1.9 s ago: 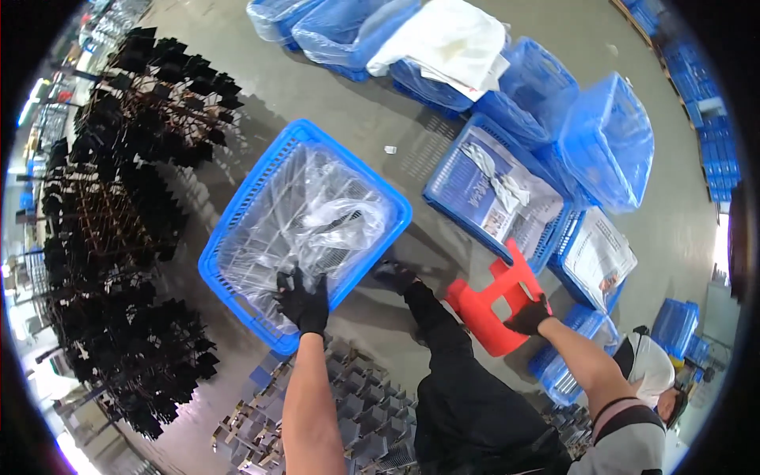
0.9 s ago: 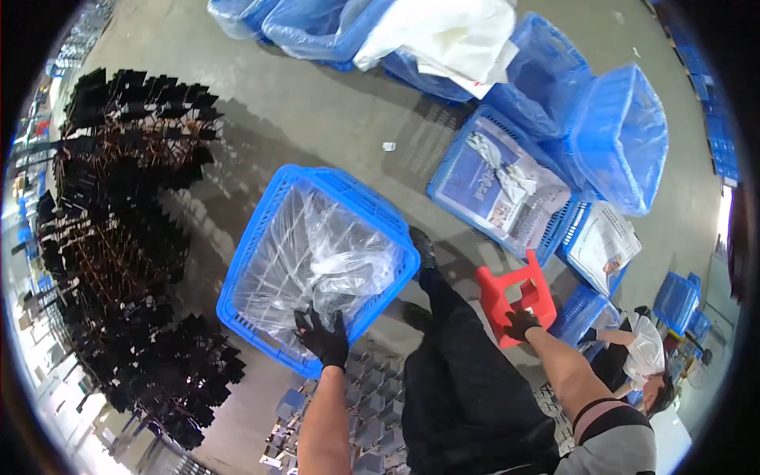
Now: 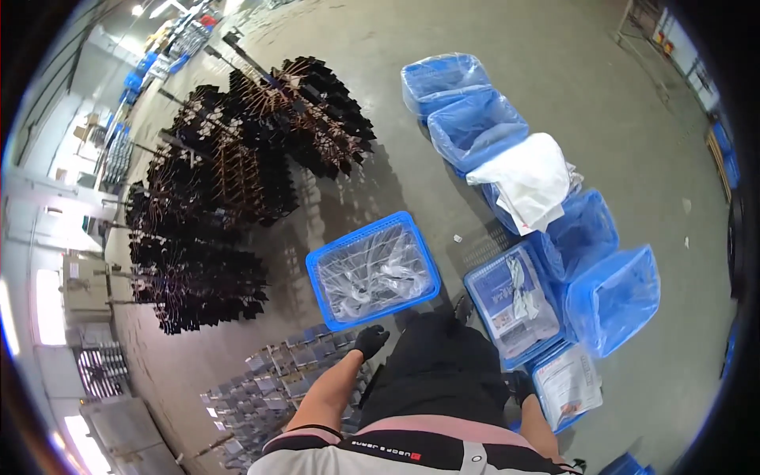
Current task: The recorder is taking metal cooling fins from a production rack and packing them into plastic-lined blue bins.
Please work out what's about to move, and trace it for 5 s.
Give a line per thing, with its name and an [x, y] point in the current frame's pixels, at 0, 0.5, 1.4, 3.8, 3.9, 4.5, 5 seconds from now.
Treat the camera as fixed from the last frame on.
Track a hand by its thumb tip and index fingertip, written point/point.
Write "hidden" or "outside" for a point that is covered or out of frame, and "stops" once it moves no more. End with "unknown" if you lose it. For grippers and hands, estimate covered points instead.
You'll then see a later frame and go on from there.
round spoked rack of black fins: [315, 115] [315, 115] [315, 115] [292, 238] [291, 235] [296, 239] [250, 268]
left hand: [389, 332]/[383, 331] [382, 316]/[377, 318] [279, 115]/[275, 118] [210, 201]/[210, 200] [213, 193]/[214, 195] [227, 209]/[225, 212] [172, 244]/[173, 244]
right hand: [512, 372]/[510, 374] [524, 330]/[525, 330] [446, 98]/[445, 99] [271, 188]/[272, 191] [274, 185]/[276, 191] [267, 193]/[261, 203] [233, 263]/[235, 266]

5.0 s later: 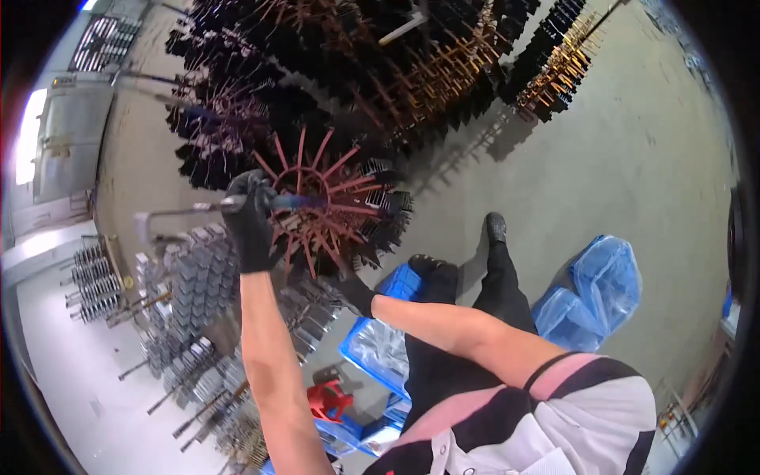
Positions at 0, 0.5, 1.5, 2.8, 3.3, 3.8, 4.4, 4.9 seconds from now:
round spoked rack of black fins: [327, 204] [321, 221] [329, 207] stops
left hand: [252, 179]/[255, 172] [248, 200]/[254, 204] [417, 268]/[414, 260] [636, 89]/[638, 91] [676, 165]/[676, 167] [695, 219]/[694, 214] [679, 343]/[680, 341] [646, 380]/[645, 379]
right hand: [323, 273]/[320, 263] [464, 257]/[452, 246] [541, 306]/[542, 294] [613, 260]/[608, 260] [659, 267]/[655, 265] [632, 283]/[627, 281] [639, 324]/[640, 317] [601, 412]/[603, 408]

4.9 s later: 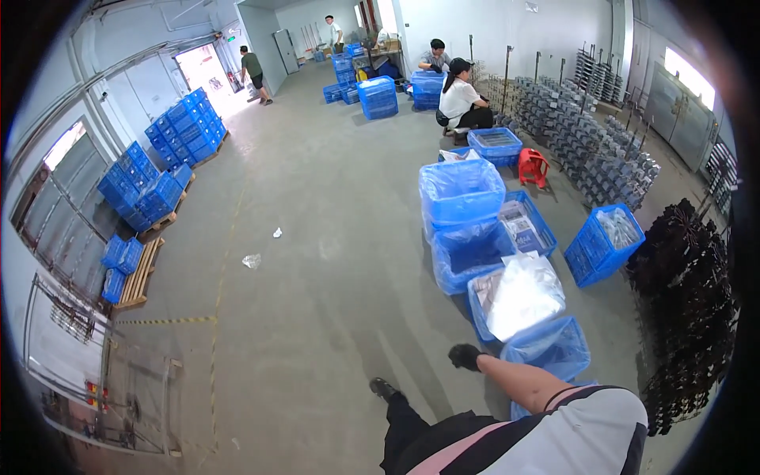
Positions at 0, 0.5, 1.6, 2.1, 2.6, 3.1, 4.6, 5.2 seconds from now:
left hand: [359, 460]/[357, 460] [283, 294]/[284, 297] [252, 213]/[253, 217] [267, 186]/[267, 193] [272, 177]/[271, 183] [262, 122]/[262, 124] [288, 101]/[288, 102] [285, 78]/[284, 80]
right hand: [449, 359]/[454, 365] [457, 353]/[460, 352] [344, 195]/[348, 195] [339, 175]/[341, 175] [315, 138]/[316, 139] [319, 141]/[321, 141] [334, 98]/[335, 100] [346, 99]/[348, 100]

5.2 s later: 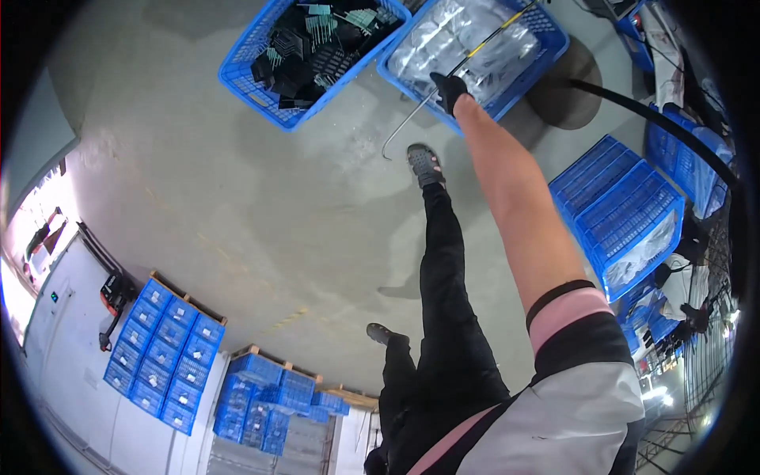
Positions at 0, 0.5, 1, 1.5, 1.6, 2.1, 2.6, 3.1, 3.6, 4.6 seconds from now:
yellow and black hook rod: [463, 63] [487, 69] [533, 273] [426, 426] [436, 436] [507, 452] [525, 430] [583, 356] [574, 343] [604, 370]
left hand: [378, 449]/[378, 443] [327, 421]/[330, 423] [286, 315]/[288, 316] [366, 364]/[387, 333] [401, 365]/[421, 335] [539, 437]/[543, 417] [551, 421]/[549, 416] [578, 342]/[575, 339] [584, 328]/[586, 324] [598, 364]/[599, 361]
right hand: [420, 82]/[426, 75] [486, 76]/[479, 80] [512, 267]/[522, 255] [442, 405]/[448, 405] [442, 409]/[448, 409] [490, 417]/[496, 419] [477, 408]/[481, 412] [439, 365]/[437, 362] [485, 390]/[487, 388] [531, 388]/[530, 385]

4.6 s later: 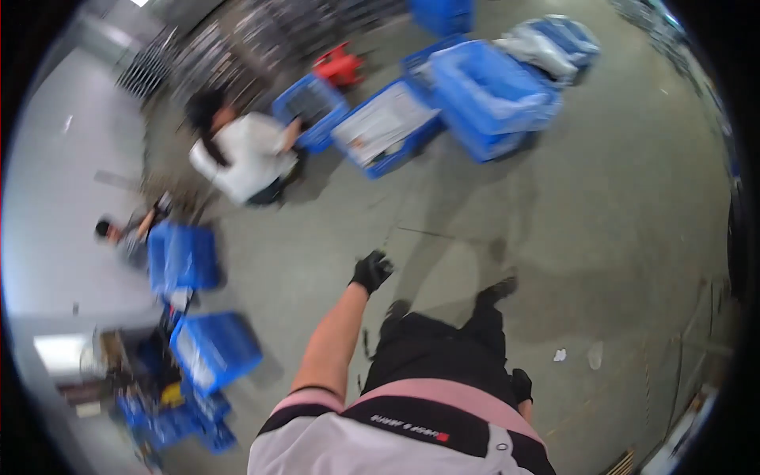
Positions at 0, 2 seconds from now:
yellow and black hook rod: [389, 235] [687, 132]
left hand: [386, 257]/[385, 254] [598, 143]/[595, 152]
right hand: [519, 371]/[516, 370] [692, 141]/[694, 144]

